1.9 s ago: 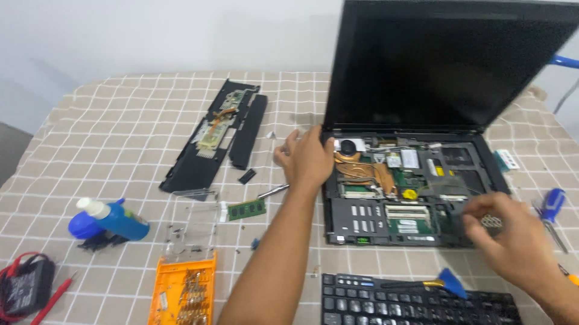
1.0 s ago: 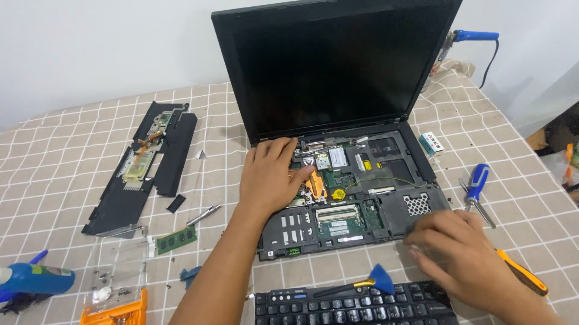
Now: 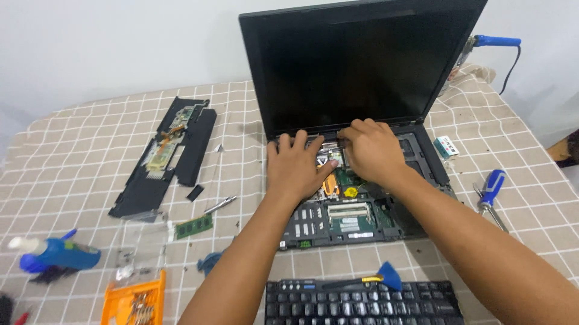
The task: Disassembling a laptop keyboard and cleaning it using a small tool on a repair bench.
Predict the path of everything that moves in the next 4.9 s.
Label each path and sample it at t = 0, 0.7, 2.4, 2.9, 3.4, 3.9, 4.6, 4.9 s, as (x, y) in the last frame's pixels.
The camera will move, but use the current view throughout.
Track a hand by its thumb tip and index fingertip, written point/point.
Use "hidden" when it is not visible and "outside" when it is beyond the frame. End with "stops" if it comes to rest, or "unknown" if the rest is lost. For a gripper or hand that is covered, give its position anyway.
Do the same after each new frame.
black laptop keyboard: (362, 309) (362, 309) outside (382, 225) (241, 274) (233, 304) (228, 317) outside
small blue-bristled brush with black handle: (362, 281) (362, 281) (473, 196) (518, 197) (467, 202) (439, 237) outside outside
left hand: (333, 164)/(320, 140) (311, 188)/(320, 174) (335, 295)/(326, 299) (283, 310)/(280, 314) outside/(215, 314) outside outside outside
right hand: (348, 146)/(344, 139) (391, 254)/(385, 242) (481, 204)/(475, 197) (510, 194)/(481, 208) (474, 199)/(454, 193) (417, 225)/(427, 231) outside outside

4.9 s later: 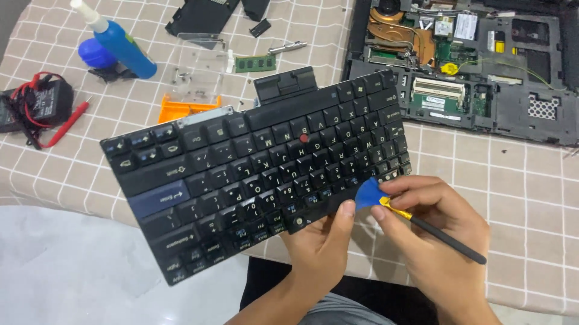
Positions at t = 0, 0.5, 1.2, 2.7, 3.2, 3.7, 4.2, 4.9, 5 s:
black laptop keyboard: (267, 170) (267, 176) (275, 185) (284, 193) (286, 194) (285, 192) (296, 189) (311, 179) (314, 176)
small blue-bristled brush with black handle: (420, 223) (411, 234) (406, 226) (418, 205) (417, 207) (411, 213) (413, 207) (419, 205) (426, 199)
left hand: (350, 204)/(349, 185) (350, 214)/(342, 189) (346, 211)/(361, 221) (368, 192)/(371, 182) (364, 198)/(369, 187) (361, 211)/(362, 214) (349, 212)/(356, 193) (366, 214)/(357, 199) (365, 211)/(376, 196)
right hand: (377, 211)/(394, 210) (368, 210)/(381, 219) (365, 205)/(375, 214) (369, 193)/(386, 203) (365, 200)/(385, 210) (365, 198)/(382, 210) (370, 197)/(390, 209) (374, 195)/(392, 209) (380, 188)/(400, 203)

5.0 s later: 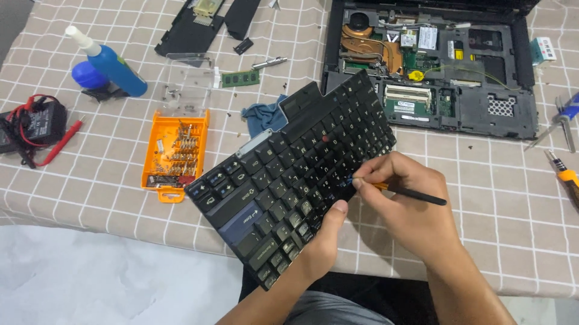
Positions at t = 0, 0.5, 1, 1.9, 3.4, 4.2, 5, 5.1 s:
black laptop keyboard: (297, 176) (305, 169) (301, 170) (320, 155) (300, 175) (310, 190) (313, 191) (309, 182)
small blue-bristled brush with black handle: (396, 190) (399, 197) (381, 208) (453, 185) (386, 205) (384, 203) (377, 200) (378, 187)
left hand: (344, 205)/(355, 191) (302, 206)/(352, 196) (301, 205)/(348, 209) (280, 193)/(299, 172) (320, 212)/(314, 193) (332, 315)/(315, 259) (341, 234)/(324, 189) (335, 229)/(305, 184)
right hand: (356, 183)/(374, 194) (356, 188)/(373, 198) (344, 198)/(361, 208) (414, 189)/(427, 176) (361, 201)/(353, 183) (342, 200)/(350, 191) (345, 198)/(352, 193) (349, 195)/(358, 185)

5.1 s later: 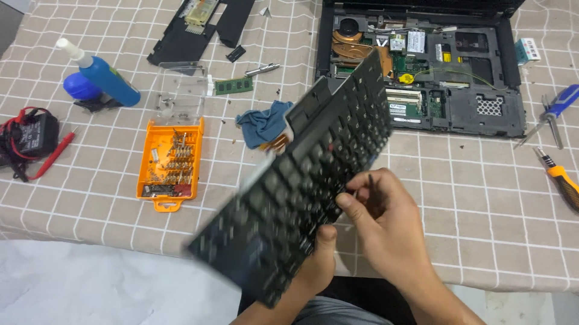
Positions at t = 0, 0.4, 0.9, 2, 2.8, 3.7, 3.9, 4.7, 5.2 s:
black laptop keyboard: (303, 185) (321, 155) (363, 169) (394, 199) (430, 214) (424, 198) stops
small blue-bristled brush with black handle: (371, 188) (377, 202) (385, 223) (446, 256) (571, 251) (439, 256) (449, 253) (361, 274) (379, 264)
left hand: (330, 231)/(300, 187) (292, 191)/(338, 175) (289, 209)/(339, 187) (332, 217)/(301, 173) (369, 240)/(380, 243) (337, 230)/(371, 228) (335, 234)/(373, 228) (340, 237)/(373, 228) (320, 231)/(370, 199)
right hand: (343, 197)/(351, 186) (399, 183)/(385, 170) (376, 200)/(360, 200) (448, 227)/(417, 215) outside/(528, 227) (423, 257)/(431, 250) (428, 254)/(438, 249) (360, 282)/(369, 279) (371, 275)/(376, 268)

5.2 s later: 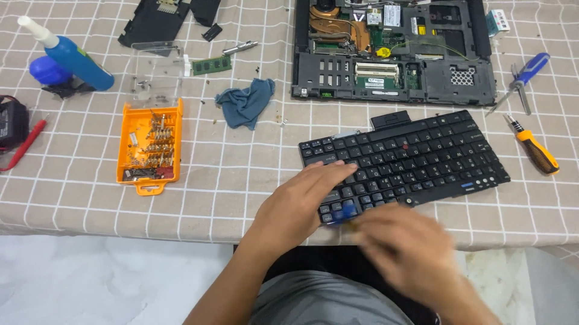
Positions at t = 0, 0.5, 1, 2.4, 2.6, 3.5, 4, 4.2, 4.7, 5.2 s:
black laptop keyboard: (402, 166) (398, 165) (393, 166) (402, 153) (400, 152) (404, 153) (404, 151) (404, 153) (401, 153) (395, 147)
small blue-bristled brush with black handle: (360, 229) (440, 194) (379, 145) (347, 203) (383, 191) (369, 199) (363, 198) (372, 185) (396, 182) (335, 202)
left hand: (305, 205)/(351, 169) (305, 202)/(343, 153) (350, 227)/(310, 135) (337, 215)/(334, 149) (338, 217)/(337, 149) (337, 214)/(336, 153) (338, 212)/(331, 150) (342, 217)/(332, 151) (311, 177)/(274, 122) (303, 166)/(283, 125)
right hand: (353, 240)/(358, 233) (427, 195)/(431, 193) (375, 148)/(373, 139) (351, 210)/(339, 211) (380, 196)/(371, 190) (367, 201)/(357, 194) (361, 202)/(359, 197) (372, 188)/(369, 183) (392, 185)/(390, 180) (346, 222)/(335, 222)

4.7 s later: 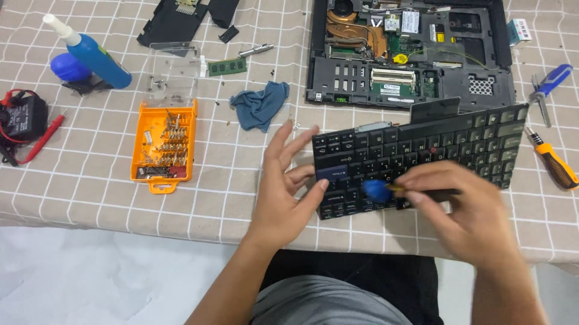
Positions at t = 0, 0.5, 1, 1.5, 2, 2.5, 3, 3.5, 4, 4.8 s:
black laptop keyboard: (420, 162) (413, 156) (410, 158) (411, 151) (418, 153) (414, 151) (416, 150) (419, 152) (419, 151) (409, 147)
small blue-bristled brush with black handle: (413, 191) (348, 209) (419, 195) (359, 201) (342, 205) (445, 186) (377, 217) (351, 210) (393, 197) (531, 173)
left hand: (324, 183)/(290, 126) (317, 171)/(298, 129) (316, 174)/(302, 133) (320, 190)/(297, 130) (326, 194)/(310, 139) (330, 195)/(301, 128) (331, 195)/(304, 135) (328, 198)/(307, 139) (329, 195)/(311, 138) (328, 193)/(300, 129)
right hand: (408, 194)/(406, 189) (359, 230)/(348, 230) (424, 209)/(419, 208) (370, 223)/(360, 217) (350, 224)/(343, 219) (452, 192)/(447, 195) (383, 233)/(378, 234) (360, 223)/(351, 221) (398, 211)/(391, 208) (531, 175)/(523, 176)

